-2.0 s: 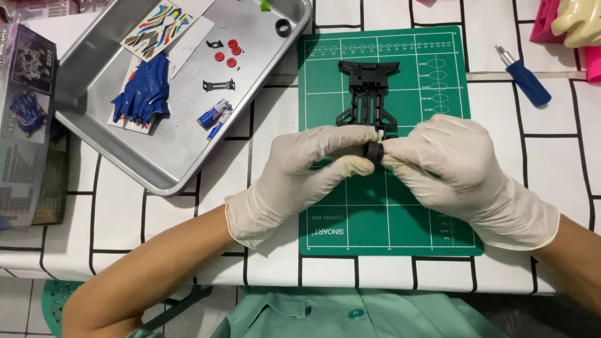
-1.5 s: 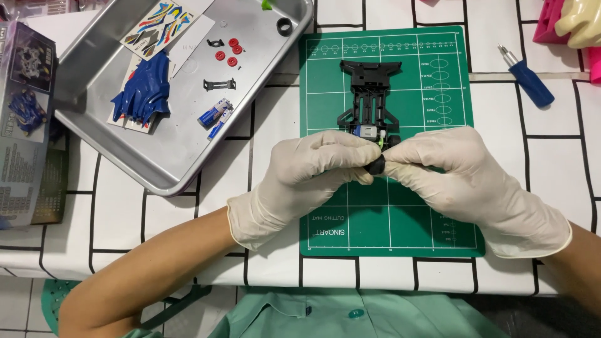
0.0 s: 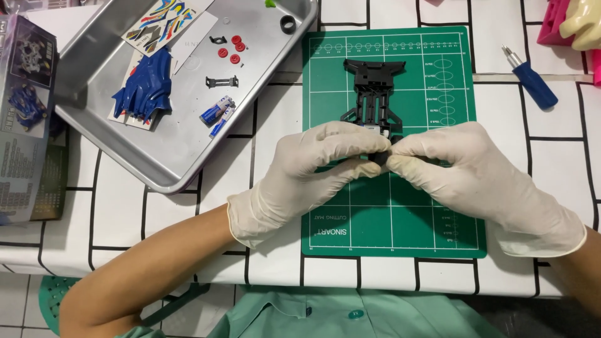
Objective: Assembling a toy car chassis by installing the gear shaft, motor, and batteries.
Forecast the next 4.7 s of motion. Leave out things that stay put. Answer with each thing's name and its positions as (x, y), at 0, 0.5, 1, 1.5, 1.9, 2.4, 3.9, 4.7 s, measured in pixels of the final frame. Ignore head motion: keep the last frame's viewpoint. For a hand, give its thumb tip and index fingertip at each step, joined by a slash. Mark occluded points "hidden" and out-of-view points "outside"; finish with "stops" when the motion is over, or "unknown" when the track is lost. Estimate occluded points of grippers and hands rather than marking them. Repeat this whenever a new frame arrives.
black toy car chassis: (373, 105) (373, 105) (373, 105) (373, 105) (373, 105) (373, 105) (369, 141) (372, 142)
black wheel with metal axle: (379, 157) (377, 153) (374, 149) (374, 169) (376, 158) (377, 153) (420, 107) (416, 109)
left hand: (376, 174)/(380, 144) (373, 187)/(379, 169) (373, 169)/(376, 137) (371, 180)/(374, 164) (375, 178)/(380, 148) (379, 173)/(383, 142) (360, 130)/(349, 78) (362, 134)/(359, 82)
right hand: (390, 165)/(396, 169) (379, 181)/(369, 177) (378, 160)/(390, 156) (380, 169)/(385, 176) (382, 162)/(389, 167) (391, 161)/(392, 146) (427, 107)/(420, 101) (412, 118)/(408, 106)

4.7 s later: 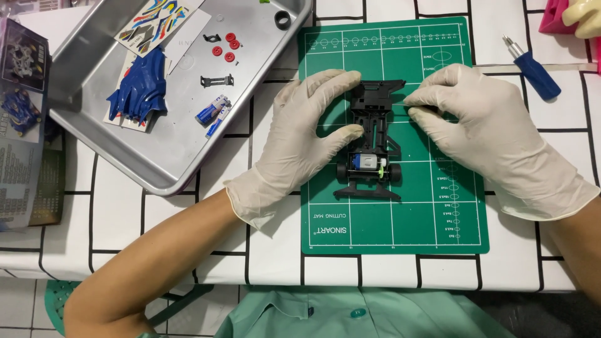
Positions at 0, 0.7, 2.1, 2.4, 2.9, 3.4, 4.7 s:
black toy car chassis: (371, 139) (373, 138) (376, 137) (374, 136) (375, 136) (372, 136) (368, 117)
left hand: (360, 130)/(356, 78) (367, 132)/(347, 89) (365, 134)/(353, 86) (364, 135)/(353, 88) (365, 134)/(353, 85) (363, 132)/(349, 82) (351, 101)/(338, 61)
right hand: (412, 113)/(407, 100) (414, 118)/(414, 86) (411, 116)/(412, 91) (410, 115)/(413, 91) (411, 115)/(412, 91) (407, 113)/(409, 90) (404, 110)/(407, 82)

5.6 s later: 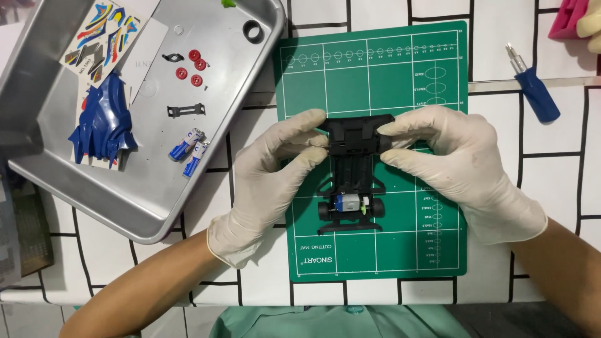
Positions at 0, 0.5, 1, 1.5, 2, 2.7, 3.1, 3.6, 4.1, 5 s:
black toy car chassis: (354, 172) (349, 176) (354, 164) (382, 161) (390, 158) (383, 158) (375, 157) (373, 159) (367, 160) (367, 162)
black wheel with metal axle: (384, 143) (382, 147) (393, 129) (422, 125) (427, 122) (421, 124) (413, 127) (410, 127) (404, 128) (404, 129)
black wheel hub: hidden hidden (139, 8) (139, 8) (225, 69) (329, 143) (326, 135) (326, 136) (320, 140) (320, 142)
left hand: (325, 155)/(317, 117) (321, 150)/(314, 119) (333, 137)/(321, 99) (269, 82)/(252, 25) outside (333, 149)/(330, 123) (333, 147)/(333, 121) (335, 150)/(335, 123) (332, 148)/(327, 126) (334, 152)/(326, 129)
right hand: (385, 159)/(389, 129) (382, 165)/(396, 87) (352, 144)/(369, 98) (375, 133)/(400, 93) (378, 134)/(398, 93) (374, 135)/(395, 91) (368, 141)/(386, 94) (365, 142)/(384, 98) (359, 140)/(378, 99) (360, 139)/(380, 101)

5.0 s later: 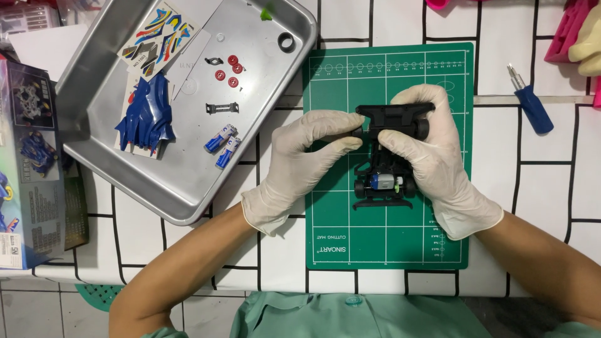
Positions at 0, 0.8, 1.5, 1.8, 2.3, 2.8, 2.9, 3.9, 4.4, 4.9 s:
black wheel hub: (357, 132) (357, 133) (359, 134) (358, 138) (359, 138) (358, 138) (358, 137) (360, 136) (359, 144) (369, 140)
left hand: (361, 145)/(356, 125) (360, 143)/(356, 123) (362, 147)/(356, 124) (363, 146)/(358, 129) (363, 148)/(358, 131) (364, 148)/(359, 130) (364, 148)/(359, 130) (366, 151)/(358, 129) (365, 155)/(359, 133) (322, 112)/(323, 93)
right hand: (383, 136)/(401, 104) (383, 137)/(401, 105) (382, 138)/(398, 106) (381, 139)/(397, 106) (381, 140)/(397, 107) (380, 140)/(397, 108) (381, 140)/(397, 108) (384, 141)/(400, 108) (370, 148)/(395, 101) (374, 147)/(401, 103)

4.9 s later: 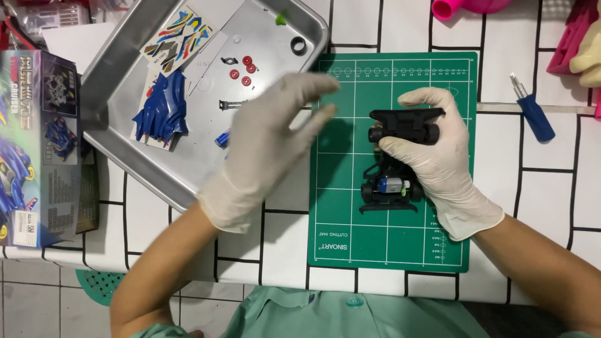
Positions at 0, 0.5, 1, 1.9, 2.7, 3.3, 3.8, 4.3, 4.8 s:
black toy car chassis: (396, 161) (402, 165) (403, 164) (400, 172) (395, 180) stops
black wheel with metal axle: (432, 134) (437, 136) (440, 135) (437, 144) (432, 153) stops
black wheel hub: (375, 134) (380, 136) (380, 135) (380, 144) (372, 151) stops
black rubber tire: (299, 45) (300, 44) (332, 82) (375, 144) (368, 151) (369, 152) stops
left hand: (331, 108)/(333, 89) (299, 56)/(292, 40) (328, 96)/(337, 74) (370, 155)/(373, 128) (367, 164)/(364, 142) (366, 165)/(365, 143) stops
right hand: (379, 144)/(407, 104) (381, 146)/(411, 107) (382, 145)/(411, 106) (380, 150)/(409, 114) (377, 158)/(404, 123) (375, 160)/(403, 127) stops

